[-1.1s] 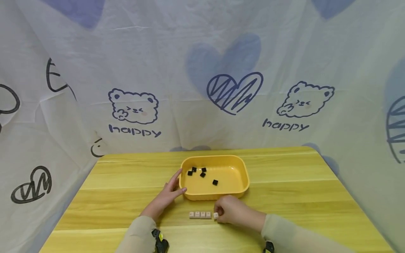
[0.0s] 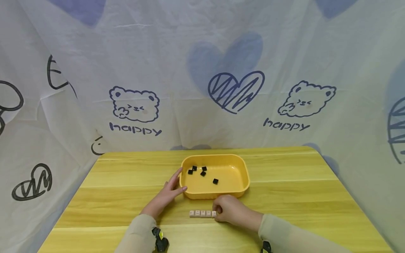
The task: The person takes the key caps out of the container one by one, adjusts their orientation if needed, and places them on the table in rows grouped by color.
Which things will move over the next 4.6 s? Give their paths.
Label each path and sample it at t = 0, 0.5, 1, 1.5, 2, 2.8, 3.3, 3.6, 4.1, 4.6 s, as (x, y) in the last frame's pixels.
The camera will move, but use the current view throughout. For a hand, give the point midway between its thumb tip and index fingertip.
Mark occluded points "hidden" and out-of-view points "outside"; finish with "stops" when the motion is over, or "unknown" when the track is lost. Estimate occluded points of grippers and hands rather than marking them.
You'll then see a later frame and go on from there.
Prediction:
black keycap: (216, 181) (216, 181) (216, 181) (216, 182) (215, 182) (217, 179) (217, 177) (210, 185) (201, 208) (193, 217)
right hand: (213, 212) (214, 211) (216, 190) (216, 179) (213, 182) (215, 179) (215, 177) (208, 186) (199, 207) (193, 214)

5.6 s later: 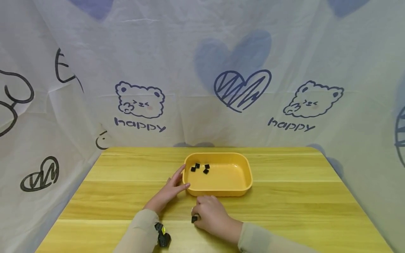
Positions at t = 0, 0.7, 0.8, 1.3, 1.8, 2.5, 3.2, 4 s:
black keycap: (206, 171) (206, 171) (206, 171) (206, 171) (206, 171) (206, 171) (216, 181) (220, 181)
right hand: (193, 216) (193, 214) (193, 214) (197, 199) (208, 175) (207, 175) (213, 179) (215, 180)

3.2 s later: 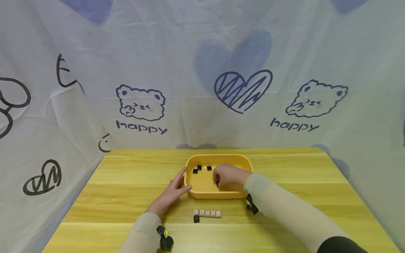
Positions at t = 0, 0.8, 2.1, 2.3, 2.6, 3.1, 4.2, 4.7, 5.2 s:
black keycap: (218, 183) (222, 183) (206, 221) (206, 222) (205, 222) (202, 219) stops
right hand: (215, 181) (217, 182) (204, 218) (205, 218) (205, 218) (202, 217) (203, 195) (202, 176) (196, 175)

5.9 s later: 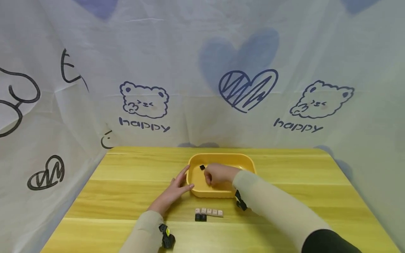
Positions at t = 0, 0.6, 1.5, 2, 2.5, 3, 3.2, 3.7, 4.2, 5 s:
black keycap: (209, 184) (222, 180) (223, 196) (216, 212) (212, 219) stops
right hand: (210, 180) (218, 178) (220, 193) (214, 209) (209, 216) (208, 216) (209, 215) (209, 207) (212, 177) (210, 171)

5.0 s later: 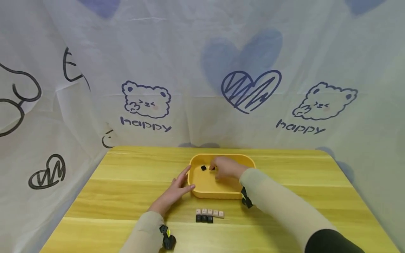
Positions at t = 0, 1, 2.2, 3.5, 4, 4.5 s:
black keycap: (213, 168) (222, 180) (221, 205) (216, 220) stops
right hand: (211, 172) (220, 180) (220, 202) (215, 218) stops

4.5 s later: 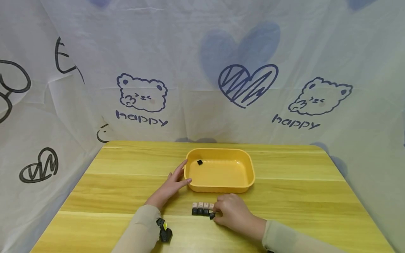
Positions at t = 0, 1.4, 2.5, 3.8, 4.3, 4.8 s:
black keycap: (200, 162) (200, 162) (200, 162) (217, 175) (226, 172) (228, 185)
right hand: (212, 213) (209, 211) (199, 167) (214, 175) (221, 171) (225, 183)

